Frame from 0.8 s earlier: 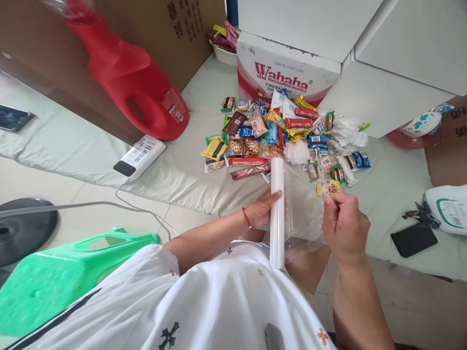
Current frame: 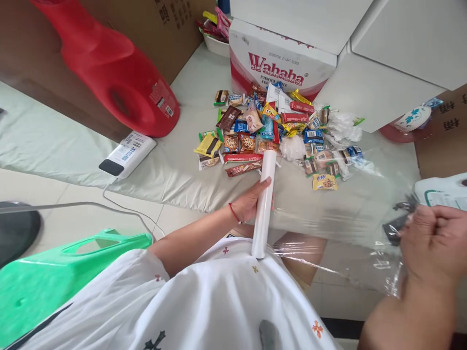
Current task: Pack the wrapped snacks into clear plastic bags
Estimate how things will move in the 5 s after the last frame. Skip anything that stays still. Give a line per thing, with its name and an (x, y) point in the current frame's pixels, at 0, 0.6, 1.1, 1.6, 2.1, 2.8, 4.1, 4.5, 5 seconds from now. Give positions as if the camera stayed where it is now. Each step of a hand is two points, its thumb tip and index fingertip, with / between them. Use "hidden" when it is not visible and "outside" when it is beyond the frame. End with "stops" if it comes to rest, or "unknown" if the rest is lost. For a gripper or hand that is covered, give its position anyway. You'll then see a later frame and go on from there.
roll of clear plastic bags: (264, 204) (257, 200) (256, 205) (256, 205) (255, 204) (260, 202) (249, 201) stops
clear plastic bag: (336, 219) (307, 203) (302, 206) stops
crumpled white plastic wad: (292, 148) (292, 148) (290, 148) (362, 130) (360, 130) stops
yellow snack bars: (293, 129) (293, 129) (293, 129) (293, 129) (293, 129) (270, 146) (308, 193) (310, 200) (320, 201)
red and brown snack bars: (243, 163) (243, 163) (243, 163) (243, 163) (243, 163) (243, 163) (243, 163) (243, 163) (228, 165)
left hand: (275, 186)/(272, 188) (264, 194)/(270, 178) (268, 201)/(268, 205) (265, 201)/(268, 203) (264, 201)/(267, 203) (269, 207)/(266, 210) (258, 198)/(260, 201) (266, 206)/(265, 204) (262, 207)/(264, 205)
right hand: (410, 203)/(408, 211) (349, 203)/(348, 205) (282, 157)/(299, 135) (344, 134)/(370, 124) (360, 131)/(374, 127) (284, 151)/(279, 144) (317, 199)/(314, 193) (308, 203)/(305, 187) (235, 166)/(234, 169)

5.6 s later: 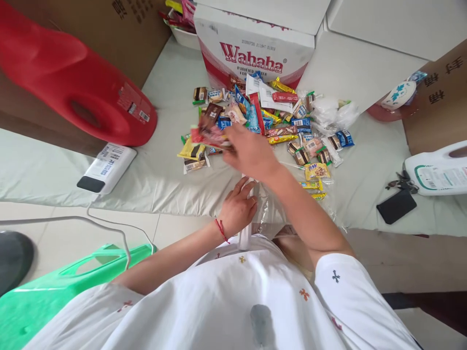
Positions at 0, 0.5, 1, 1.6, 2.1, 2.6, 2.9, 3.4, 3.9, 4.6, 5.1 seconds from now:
roll of clear plastic bags: (247, 204) (245, 197) (247, 196) (247, 196) (247, 196) (247, 196) (247, 196) (247, 196) (247, 196) (250, 195) (243, 194)
clear plastic bag: (296, 199) (296, 199) (309, 200) (313, 198) (311, 198) (309, 199) (311, 197) (313, 199) (314, 199) (304, 198) (300, 196)
yellow snack bars: (314, 190) (314, 190) (317, 195) (324, 194) (321, 194) stops
red and brown snack bars: (210, 138) (290, 187) (312, 192) (317, 191) (317, 191) (315, 191) (315, 192) (315, 189) (315, 189) (303, 191) (302, 190)
left hand: (254, 202)/(255, 204) (264, 192)/(264, 191) (306, 208)/(304, 193) (305, 201)/(311, 195) (304, 203)/(311, 194) (302, 203)/(311, 193) (302, 204)/(311, 193) (302, 201)/(311, 191) (304, 201)/(312, 192) (261, 179)/(244, 164) (249, 191)/(239, 173)
right hand: (231, 148)/(227, 136) (302, 188)/(298, 185) (332, 199)/(336, 197) (340, 197)/(339, 198) (351, 191)/(351, 190) (334, 184)/(328, 174) (336, 184)/(333, 182) (354, 181)/(356, 182) (351, 188)/(352, 189) (294, 193)/(296, 176) (287, 188)/(288, 176)

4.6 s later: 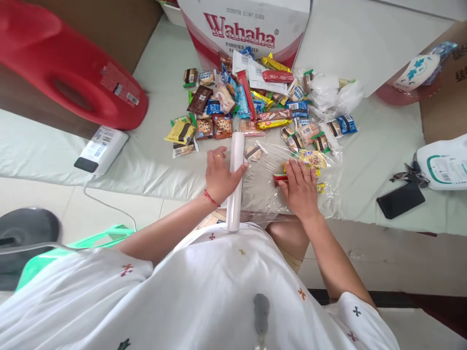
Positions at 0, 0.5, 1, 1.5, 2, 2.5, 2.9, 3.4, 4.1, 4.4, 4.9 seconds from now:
roll of clear plastic bags: (236, 182) (230, 180) (198, 173) (176, 166) (186, 167) stops
clear plastic bag: (292, 187) (288, 184) (286, 183) (283, 185) (290, 185) (294, 187) (295, 188) (299, 186) (302, 191) (303, 192) (302, 180)
yellow snack bars: (306, 179) (311, 180) (313, 181) (313, 183) (312, 182) (314, 182) (305, 187) (305, 187) (306, 188) (308, 189) (305, 182)
red and brown snack bars: (290, 179) (292, 179) (292, 178) (289, 178) (295, 179) (299, 179) (300, 178) (300, 178) (302, 181) (306, 181) (303, 177)
left hand: (246, 165)/(229, 149) (235, 177)/(226, 160) (209, 176)/(195, 156) (196, 168)/(176, 144) (268, 193)/(274, 190) (266, 193)/(270, 189) (270, 170)/(273, 164) (283, 155)/(282, 157) (282, 192)/(278, 188) (293, 188)/(295, 182) (293, 192)/(301, 174)
right hand: (280, 181)/(284, 163) (275, 176)/(278, 164) (279, 175)/(279, 164) (276, 177)/(282, 158) (279, 185)/(272, 177) (288, 184)/(280, 176) (326, 161)/(327, 143) (327, 160)/(325, 160) (311, 220)/(311, 206) (309, 219)/(304, 215) (314, 170)/(311, 170)

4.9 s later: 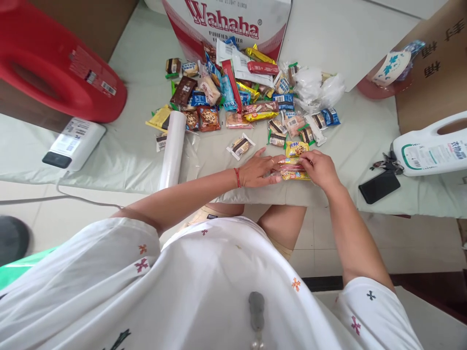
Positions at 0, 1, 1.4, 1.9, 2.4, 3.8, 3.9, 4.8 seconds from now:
clear plastic bag: (290, 170) (287, 165) (295, 169) (301, 168) (298, 169) (264, 167) (262, 165) (393, 51)
yellow snack bars: (293, 173) (290, 163) (294, 173) (298, 173) (297, 174) (264, 169) (260, 166) (396, 54)
red and brown snack bars: (291, 168) (285, 165) (294, 167) (297, 166) (296, 168) (270, 168) (267, 165) (391, 50)
left hand: (281, 181)/(289, 164) (268, 163)/(268, 162) (284, 171)/(284, 169) (285, 172)/(283, 172) (284, 173)/(283, 173) (280, 158)/(277, 156) (277, 156)/(273, 155) (215, 184)/(215, 183)
right hand: (302, 160)/(299, 161) (287, 175)/(281, 167) (308, 170)/(301, 167) (322, 172)/(322, 172) (320, 173)/(324, 177) (284, 171)/(291, 160) (285, 177)/(301, 166) (453, 44)/(455, 70)

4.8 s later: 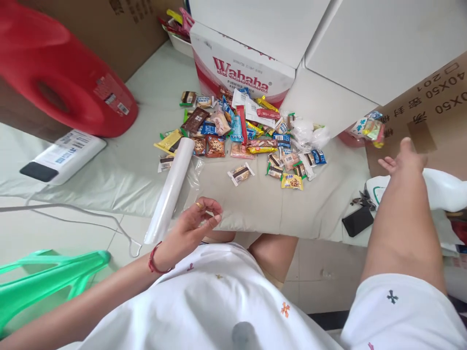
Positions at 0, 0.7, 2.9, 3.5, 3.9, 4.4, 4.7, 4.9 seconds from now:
roll of clear plastic bags: (169, 191) (176, 188) (225, 204) (216, 205) (228, 205) (223, 207) (201, 198) (155, 196)
yellow snack bars: (369, 130) (358, 130) stops
clear plastic bag: hidden hidden (296, 209) (278, 208) (283, 219) (282, 217) (284, 211) (281, 213)
left hand: (223, 216)/(221, 213) (192, 181)/(181, 178) (240, 201)/(234, 190) (229, 191)/(223, 187) (237, 194)/(227, 187) (232, 195)/(223, 190) (205, 191)/(193, 187) (164, 183)/(148, 175)
right hand: (403, 128)/(406, 143) (237, 184)/(236, 184) (346, 188)/(339, 193) (321, 192)/(319, 197) (325, 192)/(327, 198) (264, 195)/(268, 180) stops

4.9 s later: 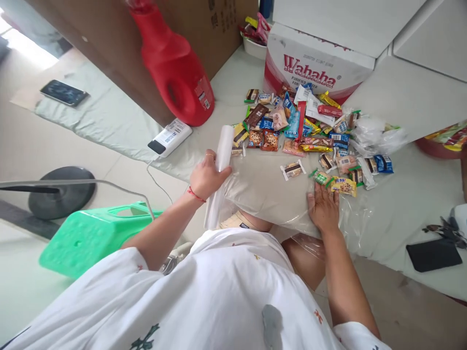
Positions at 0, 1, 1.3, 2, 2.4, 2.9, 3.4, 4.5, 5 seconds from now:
roll of clear plastic bags: (219, 176) (211, 153) stops
clear plastic bag: (325, 216) (328, 234) (328, 230) (323, 220) (316, 212) (307, 213) (303, 209) (306, 216) (311, 212)
small green snack packet: (322, 178) (320, 186) (320, 179) (320, 179) (313, 174) (311, 173) (310, 201) (306, 206) (306, 206)
brown and yellow snack bars: (317, 145) (317, 145) (317, 145) (317, 145) (317, 145) (317, 145) (317, 145) (310, 196) (314, 197)
left hand: (227, 166)/(216, 158) (318, 200)/(317, 201) (311, 196)/(307, 193) (291, 196)/(304, 181) (285, 200)/(304, 180) (279, 204)/(304, 181) (275, 203)/(303, 181) (276, 199)/(303, 179) (299, 181)/(299, 165)
right hand: (310, 195)/(316, 182) (301, 209)/(303, 194) (303, 204)/(306, 190) (299, 236)/(288, 228) (313, 178)/(321, 173) (310, 178)/(318, 173) (312, 208)/(312, 192) (313, 203)/(312, 189) (324, 180)/(321, 179)

